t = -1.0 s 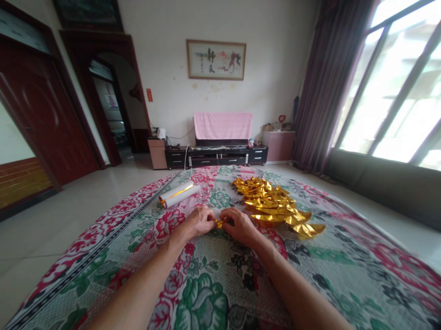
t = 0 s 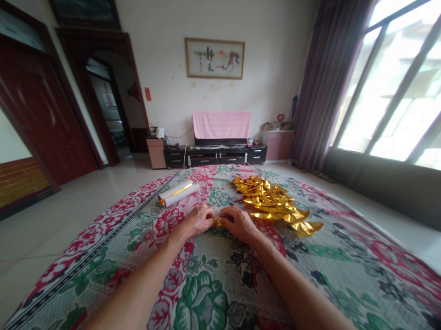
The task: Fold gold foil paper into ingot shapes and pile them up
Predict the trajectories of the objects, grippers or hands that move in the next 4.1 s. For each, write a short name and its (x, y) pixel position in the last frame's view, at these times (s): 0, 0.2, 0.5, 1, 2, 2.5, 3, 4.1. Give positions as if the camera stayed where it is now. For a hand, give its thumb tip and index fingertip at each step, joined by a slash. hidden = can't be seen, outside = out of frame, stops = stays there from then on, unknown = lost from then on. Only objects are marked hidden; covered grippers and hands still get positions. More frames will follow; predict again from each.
left hand: (214, 221)/(213, 223) (214, 221)/(213, 222) (213, 222)/(213, 221) (214, 222)/(215, 223) (212, 222)/(215, 223) (213, 223)/(215, 223) (209, 221)/(213, 220) (204, 217)/(207, 219)

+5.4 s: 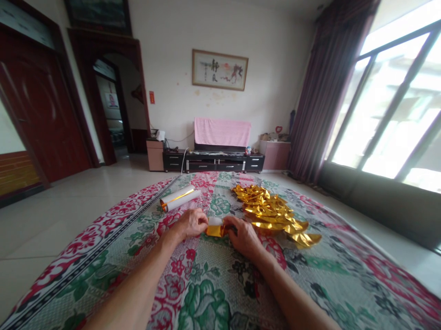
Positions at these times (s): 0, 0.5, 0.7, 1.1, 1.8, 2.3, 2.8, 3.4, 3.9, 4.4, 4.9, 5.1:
gold foil paper sheet: (214, 228) (214, 228) (213, 228) (215, 228) (215, 220) (215, 220) (216, 219) (216, 221) (215, 219) (216, 218) stops
left hand: (205, 224)/(207, 227) (203, 226)/(207, 229) (201, 231)/(208, 231) (203, 226)/(207, 229) (204, 218)/(208, 221) (204, 218)/(207, 221) (204, 218)/(208, 217) (206, 223)/(209, 223) (206, 218)/(208, 222) (207, 213)/(211, 216) (210, 210)/(213, 211) (210, 210)/(213, 211)
right hand: (232, 231)/(223, 224) (232, 232)/(224, 234) (232, 234)/(223, 234) (230, 236)/(224, 233) (228, 222)/(223, 221) (228, 220)/(223, 221) (229, 219)/(226, 218) (228, 222)/(224, 226) (226, 220)/(224, 226) (228, 216)/(224, 221) (228, 212)/(224, 211) (228, 211)/(225, 211)

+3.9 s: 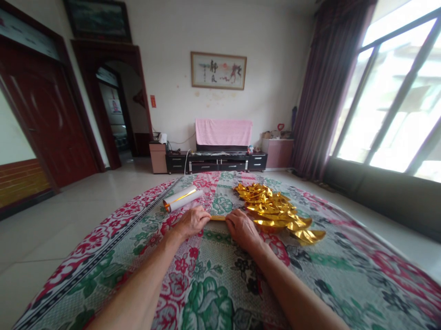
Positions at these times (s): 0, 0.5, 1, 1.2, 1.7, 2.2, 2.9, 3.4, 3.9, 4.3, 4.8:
left hand: (209, 217)/(211, 221) (210, 212)/(213, 215) (212, 209)/(215, 210) (212, 209)/(215, 210) (213, 210)/(216, 209) (213, 210)/(218, 209) (213, 213)/(216, 211) (216, 214)/(220, 213) (218, 215)/(221, 211) (218, 214)/(220, 211) (218, 210)/(219, 202)
right hand: (228, 219)/(227, 224) (230, 214)/(227, 219) (230, 211)/(226, 210) (229, 209)/(227, 210) (229, 210)/(226, 210) (226, 212)/(223, 212) (223, 215)/(219, 214) stops

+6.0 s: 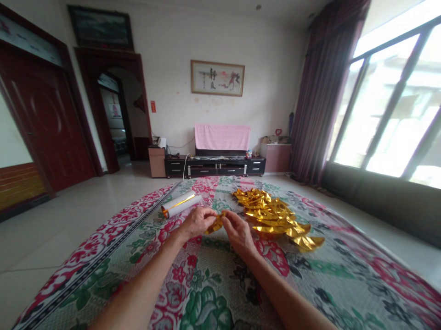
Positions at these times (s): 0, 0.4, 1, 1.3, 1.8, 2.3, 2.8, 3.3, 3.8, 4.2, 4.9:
right hand: (224, 218)/(222, 212) (222, 220)/(220, 215) (222, 220)/(218, 219) (222, 221)/(219, 219) (221, 222)/(217, 221) (223, 221)/(219, 222) (226, 219)/(221, 219) (223, 221)/(219, 220) (222, 222)/(220, 217) (222, 222)/(218, 219) (222, 222)/(219, 224)

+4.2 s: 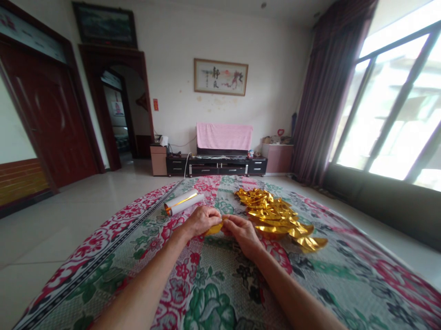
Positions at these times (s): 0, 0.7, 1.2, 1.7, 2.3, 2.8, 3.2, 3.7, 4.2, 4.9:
gold foil paper sheet: (217, 226) (218, 227) (221, 221) (220, 222) (220, 224) (220, 224) (224, 221) stops
left hand: (221, 220)/(220, 224) (221, 220)/(220, 224) (218, 223)/(220, 221) (219, 220)/(222, 217) (219, 221)/(220, 220) (222, 219)/(221, 222) (221, 221)/(224, 217) (220, 219)/(222, 218) (224, 219)/(225, 220) (220, 219)/(223, 215)

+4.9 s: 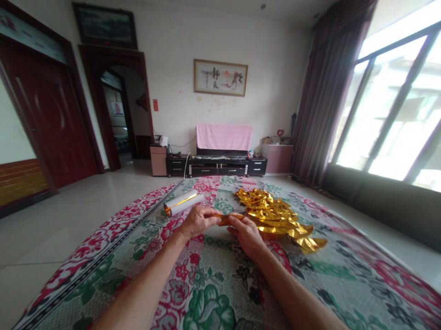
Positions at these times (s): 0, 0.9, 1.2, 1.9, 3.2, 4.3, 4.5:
left hand: (220, 220)/(223, 216) (217, 218)/(219, 217) (217, 218)/(219, 218) (219, 218)/(222, 218) (218, 220)/(218, 224) (215, 224)/(215, 230) (215, 223)/(214, 230)
right hand: (232, 217)/(229, 215) (233, 217)/(231, 216) (232, 217)/(231, 216) (231, 218)/(229, 218) (229, 217)/(224, 224) (231, 214)/(224, 218) (233, 214)/(226, 217)

